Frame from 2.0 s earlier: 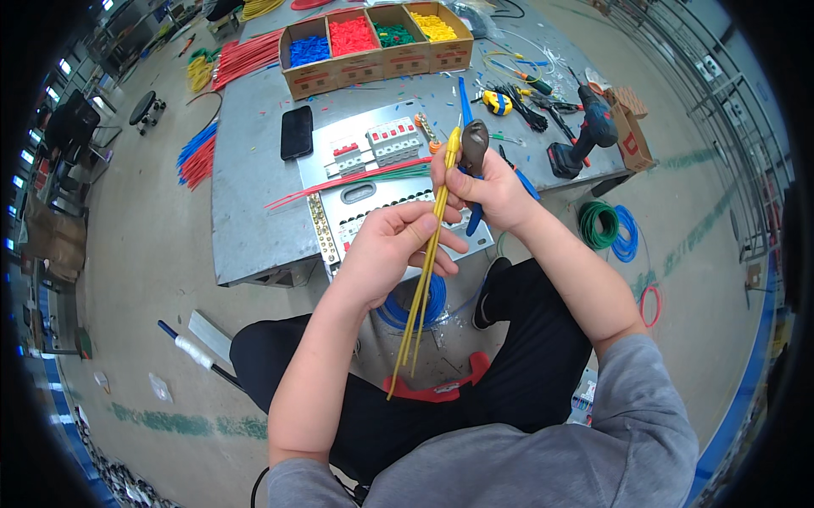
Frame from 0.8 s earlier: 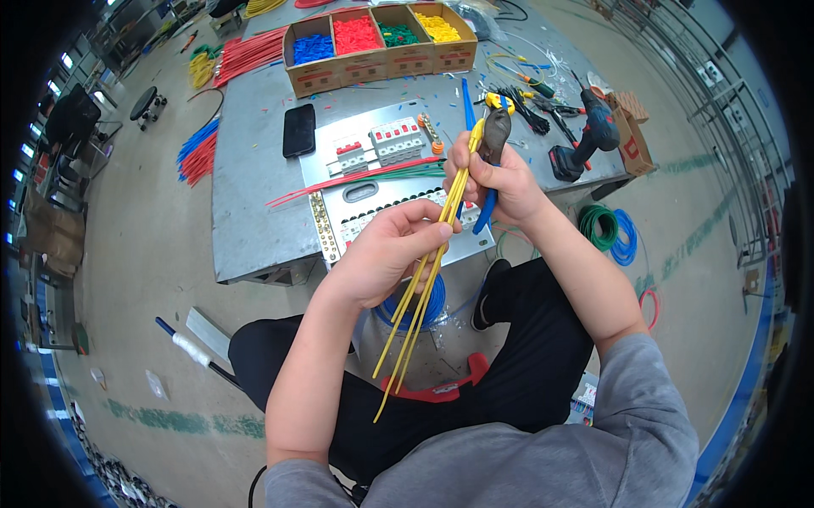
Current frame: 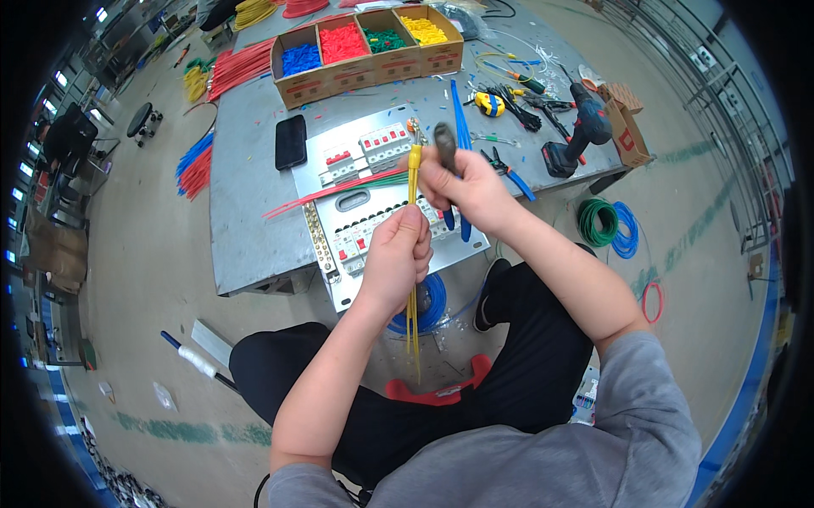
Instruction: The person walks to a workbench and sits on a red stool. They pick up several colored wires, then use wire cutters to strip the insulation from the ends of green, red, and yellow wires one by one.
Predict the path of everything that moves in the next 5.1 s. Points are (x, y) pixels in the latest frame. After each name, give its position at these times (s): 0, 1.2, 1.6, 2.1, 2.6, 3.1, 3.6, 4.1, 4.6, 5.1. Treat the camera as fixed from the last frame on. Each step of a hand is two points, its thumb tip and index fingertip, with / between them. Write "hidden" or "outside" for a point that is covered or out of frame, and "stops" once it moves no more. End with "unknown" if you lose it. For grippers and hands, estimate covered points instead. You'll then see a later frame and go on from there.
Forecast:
bundle of yellow wires: (412, 248) (414, 255) (399, 251) (403, 198) (418, 211) (421, 223) (418, 217) (414, 215) (427, 217) (434, 246)
blue-handled cable cutters: (452, 178) (439, 189) (447, 181) (468, 155) (470, 136) (466, 161) (460, 171) (452, 183) (478, 157) (485, 128)
left hand: (413, 204)/(420, 238) (418, 206)/(432, 219) (403, 198)/(416, 210) (407, 203)/(412, 184) (422, 225)/(424, 195) (431, 226)/(430, 208) (425, 223)/(424, 220) (420, 223)/(420, 225) (430, 221)/(444, 220) (426, 227)/(452, 241)
right hand: (427, 164)/(409, 169) (405, 186)/(407, 199) (418, 156)/(412, 174) (464, 141)/(440, 140) (447, 145)/(427, 156) (428, 185)/(424, 189) (420, 191)/(423, 191) (411, 197)/(417, 196) (434, 169)/(434, 176) (450, 147)/(448, 154)

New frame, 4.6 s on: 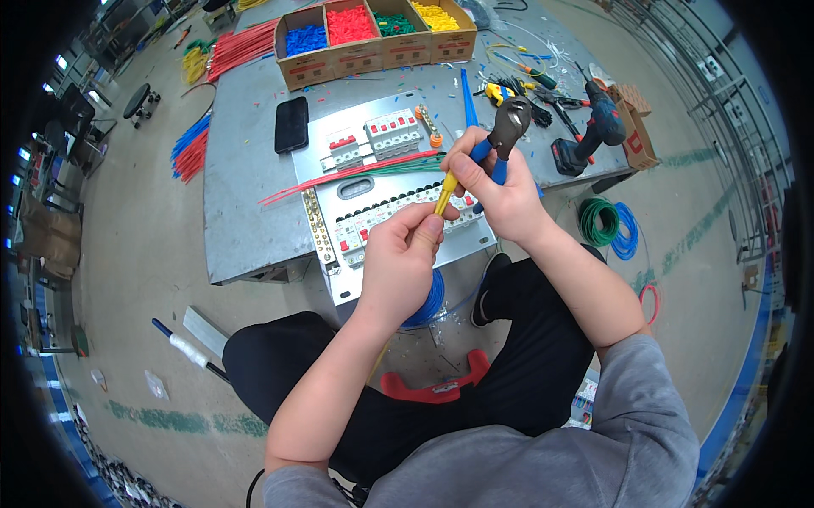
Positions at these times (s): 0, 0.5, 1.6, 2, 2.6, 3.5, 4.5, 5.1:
bundle of yellow wires: (439, 211) (446, 242) (448, 256) (422, 243) (446, 226) (498, 244) (514, 255) (443, 267)
blue-handled cable cutters: (497, 150) (506, 120) (488, 124) (515, 163) (508, 140) stops
left hand: (442, 216)/(456, 215) (437, 221)/(464, 238) (447, 250)/(463, 250) (421, 231)/(434, 228) (440, 246)/(455, 245) (481, 278)/(488, 279) (443, 235)/(443, 229) (434, 245)/(432, 239)
right hand: (451, 160)/(449, 167) (469, 138)/(464, 144) (466, 119)/(469, 138) (509, 160)/(517, 151) (460, 118)/(432, 126) (542, 130)/(503, 141) (536, 170)/(507, 193) (484, 202)/(444, 222)

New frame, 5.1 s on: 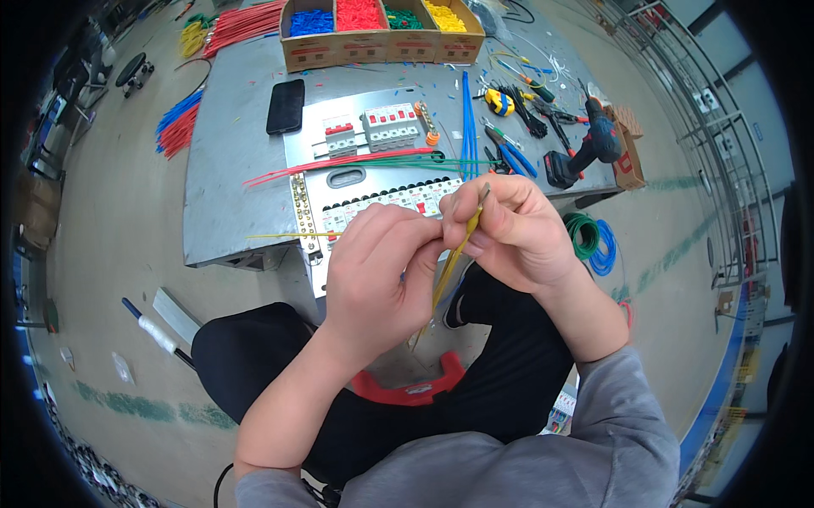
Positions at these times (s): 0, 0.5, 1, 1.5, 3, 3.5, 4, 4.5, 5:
bundle of yellow wires: (450, 264) (429, 268) (417, 262) (456, 242) (444, 248) (435, 257) (429, 260) (425, 261) (432, 236)
left hand: (439, 242)/(439, 234) (407, 237)/(405, 225) (415, 227)/(406, 215) (435, 223)/(414, 218) (389, 217)/(398, 196) (408, 232)/(403, 223) (403, 247)/(388, 240) (397, 238)/(384, 238) (441, 246)/(426, 241)
right hand: (503, 201)/(458, 217) (468, 192)/(431, 211) (472, 181)/(438, 191) (513, 150)/(479, 157) (497, 179)/(457, 203) (468, 185)/(436, 209) (444, 200)/(405, 212) (444, 199)/(406, 219) (471, 147)/(442, 159)

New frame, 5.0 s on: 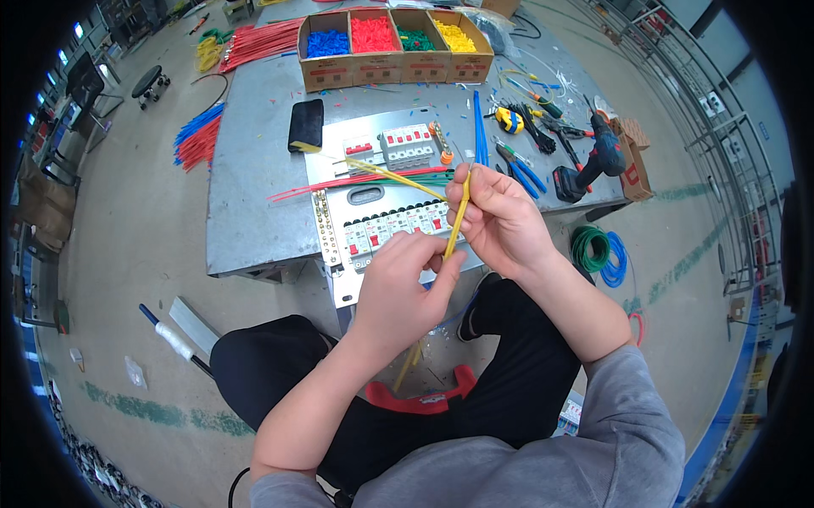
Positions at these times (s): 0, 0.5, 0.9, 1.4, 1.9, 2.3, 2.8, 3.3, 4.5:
bundle of yellow wires: (449, 249) (420, 222) (381, 227) (343, 235) (336, 255) (341, 272) (333, 280) (316, 232) (241, 236)
left hand: (457, 258)/(443, 254) (416, 230)/(411, 233) (408, 231)/(411, 199) (401, 257)/(412, 245) (420, 264)/(410, 257) (435, 267)/(429, 264) (438, 292)/(427, 291) (403, 229)/(386, 232) (305, 212)/(274, 195)
right hand: (482, 168)/(457, 179) (483, 173)/(465, 181) (476, 197)/(464, 200) (467, 223)/(476, 240) (460, 209)/(436, 228) (451, 209)/(432, 235) (452, 239)/(453, 267) (446, 177)/(433, 197) (447, 150)/(446, 150)

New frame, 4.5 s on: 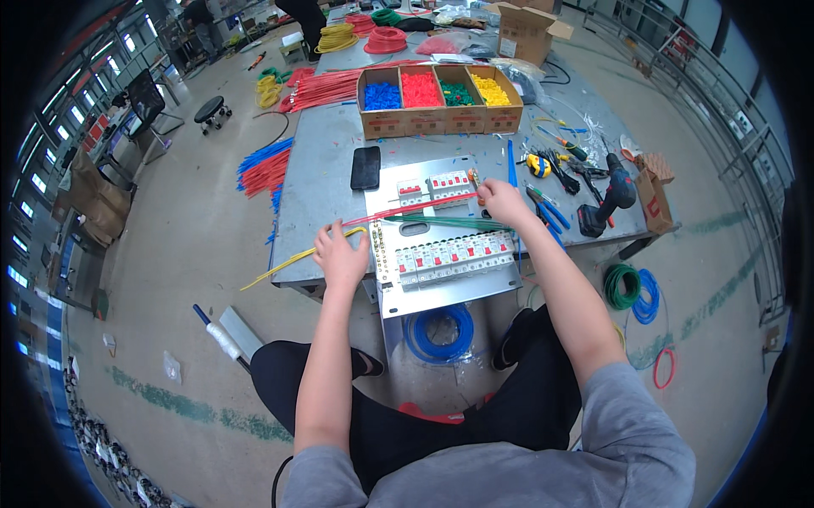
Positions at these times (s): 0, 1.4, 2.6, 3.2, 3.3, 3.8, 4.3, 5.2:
bundle of red wires: (413, 208) (495, 249) (515, 268) (528, 274) (528, 273) (514, 266) (513, 258) (516, 267)
left hand: (365, 237)/(340, 221) (493, 262)/(492, 270) (512, 272)/(519, 289) (519, 288)/(522, 292) (518, 289)/(521, 292) (510, 285)/(504, 288) (507, 269)/(508, 262) (507, 278)/(505, 274)
right hand: (483, 191)/(482, 192) (542, 192)/(520, 177) (552, 186)/(532, 187) (560, 190)/(542, 198) (559, 189)/(542, 198) (549, 191)/(535, 197) (552, 187)/(534, 185) (543, 199)/(526, 200)

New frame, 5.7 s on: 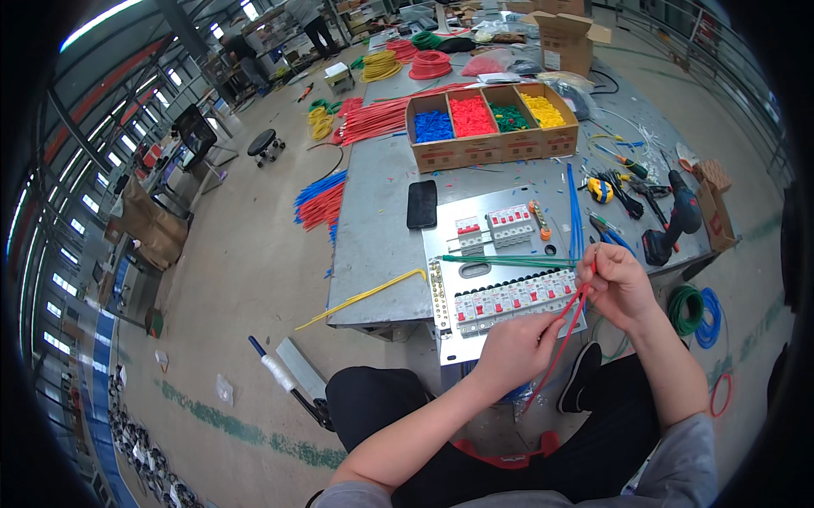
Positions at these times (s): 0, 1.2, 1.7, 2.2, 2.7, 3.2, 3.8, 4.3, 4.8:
bundle of red wires: (568, 320) (558, 342) (594, 330) (586, 334) (585, 331) (584, 325) (583, 327) (568, 332) (553, 346)
left hand: (559, 325)/(556, 323) (548, 324)/(550, 327) (566, 338)/(569, 329) (561, 346)/(561, 339) (559, 352)/(558, 341) (557, 336)/(554, 333) (557, 337)/(554, 331) (557, 319)/(557, 307) (550, 319)/(536, 276)
right hand: (604, 249)/(588, 261) (568, 264)/(542, 274) (600, 220)/(586, 223) (591, 224)/(577, 228) (590, 224)/(575, 227) (598, 226)/(578, 234) (598, 229)/(579, 238) (579, 253)/(558, 263) (562, 281)/(544, 292)

